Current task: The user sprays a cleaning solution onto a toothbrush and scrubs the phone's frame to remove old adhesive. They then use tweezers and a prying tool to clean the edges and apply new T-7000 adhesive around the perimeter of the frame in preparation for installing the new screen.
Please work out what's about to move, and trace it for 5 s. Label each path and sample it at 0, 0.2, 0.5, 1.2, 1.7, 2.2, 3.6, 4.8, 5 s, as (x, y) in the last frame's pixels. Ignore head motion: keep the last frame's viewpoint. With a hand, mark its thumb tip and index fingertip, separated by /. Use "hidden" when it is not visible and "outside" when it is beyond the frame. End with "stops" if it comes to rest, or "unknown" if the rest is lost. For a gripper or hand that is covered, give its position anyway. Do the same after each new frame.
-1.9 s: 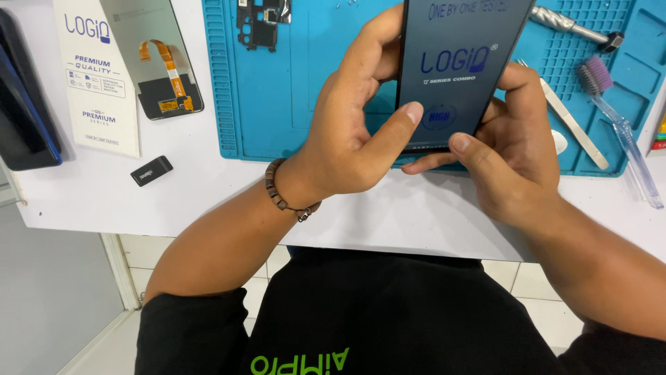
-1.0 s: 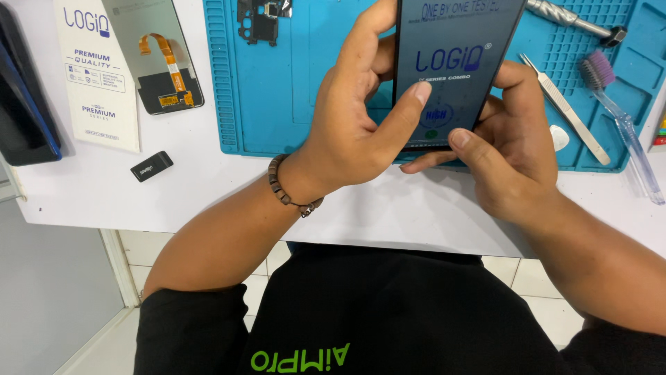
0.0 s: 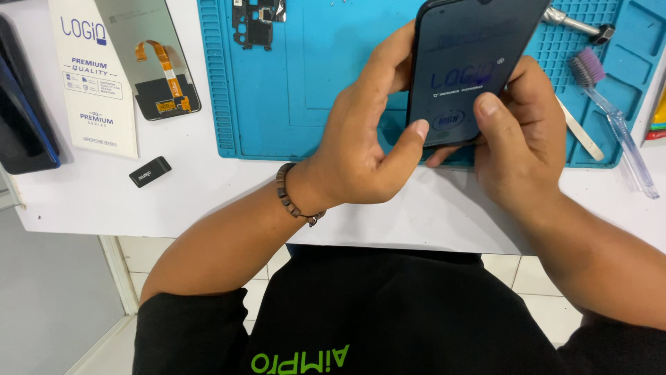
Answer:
left hand: (421, 120)/(420, 27) (427, 120)/(424, 24) (429, 111)/(420, 21) (429, 116)/(420, 17) (422, 118)/(415, 12) (426, 119)/(417, 13) (421, 121)/(416, 5) stops
right hand: (483, 97)/(474, 82) (483, 98)/(473, 85) (457, 113)/(469, 81) (480, 105)/(466, 80) (473, 115)/(464, 81) (445, 120)/(468, 79) (445, 129)/(461, 77) (437, 128)/(464, 81) (464, 127)/(460, 81)

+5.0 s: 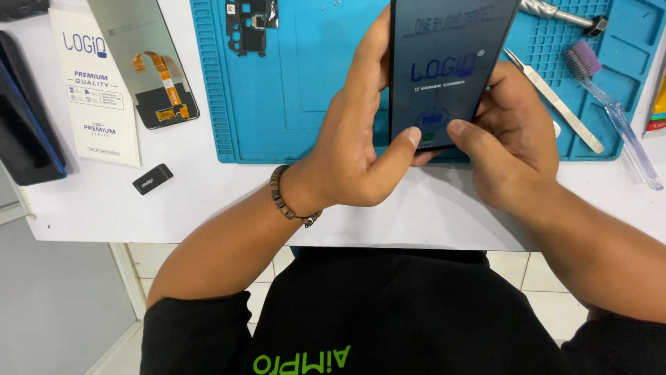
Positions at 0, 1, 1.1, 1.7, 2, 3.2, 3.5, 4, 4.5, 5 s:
black smartphone with LOGIQ screen film: (446, 61) (449, 62) (449, 63) (452, 69) (458, 69) (457, 68) (439, 49) (421, 46) (424, 47) (402, 32)
left hand: (416, 124)/(398, 9) (420, 124)/(400, 11) (419, 125)/(400, 13) (424, 114)/(402, 21) (424, 120)/(406, 29) (429, 125)/(412, 29) (418, 127)/(420, 25) (390, 114)/(422, 26) (391, 120)/(422, 26) (370, 104)/(399, 11)
right hand: (457, 125)/(452, 79) (449, 127)/(454, 81) (462, 125)/(455, 84) (439, 123)/(452, 82) (469, 110)/(457, 91) (471, 103)/(477, 75) (483, 99)/(502, 32) (447, 132)/(473, 46) (425, 141)/(437, 51) (424, 127)/(440, 52)

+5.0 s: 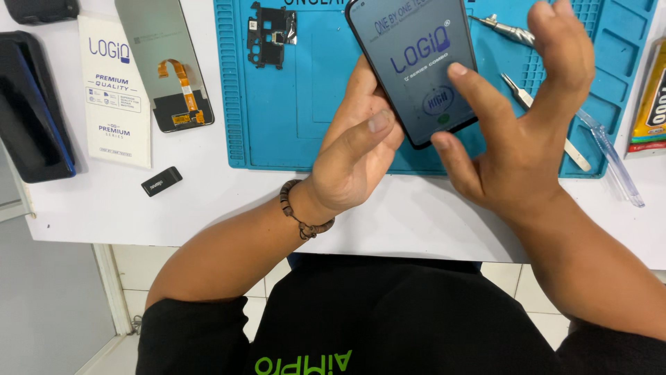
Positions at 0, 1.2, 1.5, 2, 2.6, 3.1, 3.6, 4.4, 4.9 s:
black smartphone with LOGIQ screen film: (415, 54) (407, 50) (435, 66) (460, 94) (437, 65) (388, 26) (426, 57) (449, 80) (396, 32)
left hand: (386, 115)/(411, 37) (372, 107)/(398, 28) (398, 132)/(426, 52) (420, 153)/(444, 79) (392, 125)/(423, 52) (327, 81)/outside (377, 109)/(417, 40) (399, 131)/(434, 63) (326, 78)/outside
right hand: (431, 140)/(446, 74) (411, 161)/(422, 98) (421, 156)/(435, 85) (431, 156)/(448, 74) (430, 151)/(440, 83) (420, 162)/(430, 100) (417, 161)/(431, 91) (426, 156)/(440, 89) (420, 162)/(436, 99)

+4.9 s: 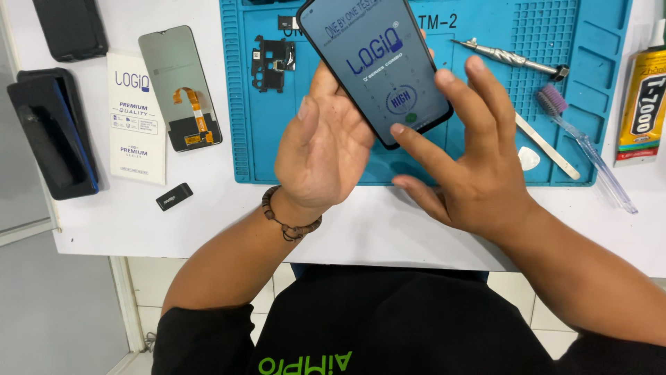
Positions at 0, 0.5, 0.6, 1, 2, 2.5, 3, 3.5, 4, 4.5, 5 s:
black smartphone with LOGIQ screen film: (373, 57) (392, 73) (392, 74) (400, 78) (414, 88) (385, 75) (391, 79) (438, 114) (443, 118) (393, 79) (396, 81)
left hand: (309, 100)/(361, 29) (339, 114)/(383, 48) (341, 114)/(382, 50) (352, 124)/(385, 56) (365, 118)/(410, 71) (332, 100)/(384, 50) (349, 118)/(387, 55) (395, 144)/(433, 93) (399, 144)/(434, 89) (333, 97)/(393, 54) (339, 110)/(390, 55)
right hand: (404, 172)/(415, 114) (451, 136)/(465, 83) (449, 136)/(465, 84) (443, 131)/(462, 80) (451, 140)/(445, 106) (421, 153)/(465, 84) (418, 143)/(478, 71) (429, 141)/(459, 77) (417, 147)/(423, 86) (438, 139)/(475, 73) (412, 154)/(465, 74)

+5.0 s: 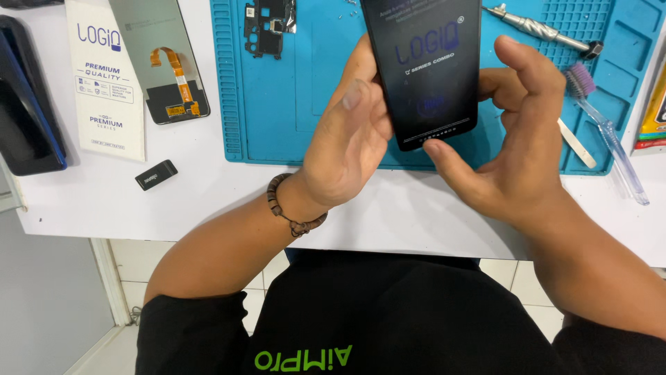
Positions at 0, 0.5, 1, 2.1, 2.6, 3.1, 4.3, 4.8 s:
black smartphone with LOGIQ screen film: (425, 52) (421, 50) (410, 45) (435, 61) (465, 87) (416, 44) (400, 34) (428, 61)
left hand: (359, 84)/(414, 20) (360, 81)/(415, 21) (345, 70)/(404, 14) (377, 84)/(437, 30) (402, 103)/(461, 61) (354, 72)/(417, 18) (323, 83)/(395, 8) (370, 115)/(423, 44)
right hand: (428, 138)/(505, 47) (464, 122)/(546, 30) (448, 139)/(478, 87) (420, 164)/(421, 88) (468, 106)/(517, 12) (419, 149)/(435, 86) (410, 171)/(422, 109) (412, 166)/(421, 100)

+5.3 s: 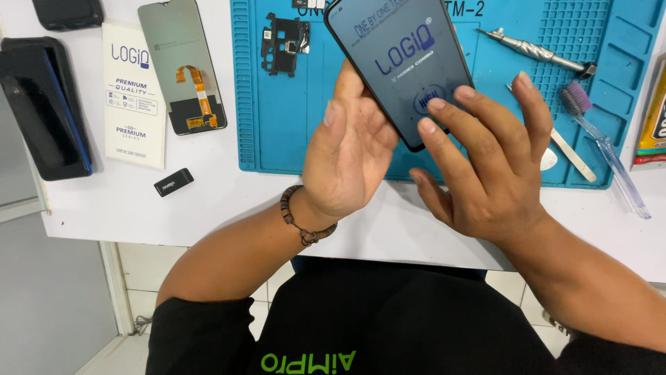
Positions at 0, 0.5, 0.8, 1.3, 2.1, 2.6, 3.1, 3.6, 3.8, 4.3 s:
black smartphone with LOGIQ screen film: (402, 57) (422, 77) (428, 83) (404, 62) (410, 68) (436, 90) (428, 80) (403, 59) (390, 55) (389, 56)
left hand: (337, 104)/(398, 36) (368, 125)/(415, 57) (377, 132)/(425, 68) (344, 115)/(396, 45) (353, 121)/(403, 51) (384, 144)/(429, 70) (369, 133)/(418, 59) (333, 113)/(392, 39) (319, 104)/(383, 35) (324, 106)/(383, 38)
right hand: (415, 179)/(424, 125) (416, 178)/(425, 124) (414, 177)/(421, 118) (419, 174)/(429, 125) (420, 174)/(429, 128) (423, 170)/(430, 111) (430, 169)/(443, 94) (432, 166)/(444, 102) (428, 162)/(439, 102) (424, 167)/(434, 118)

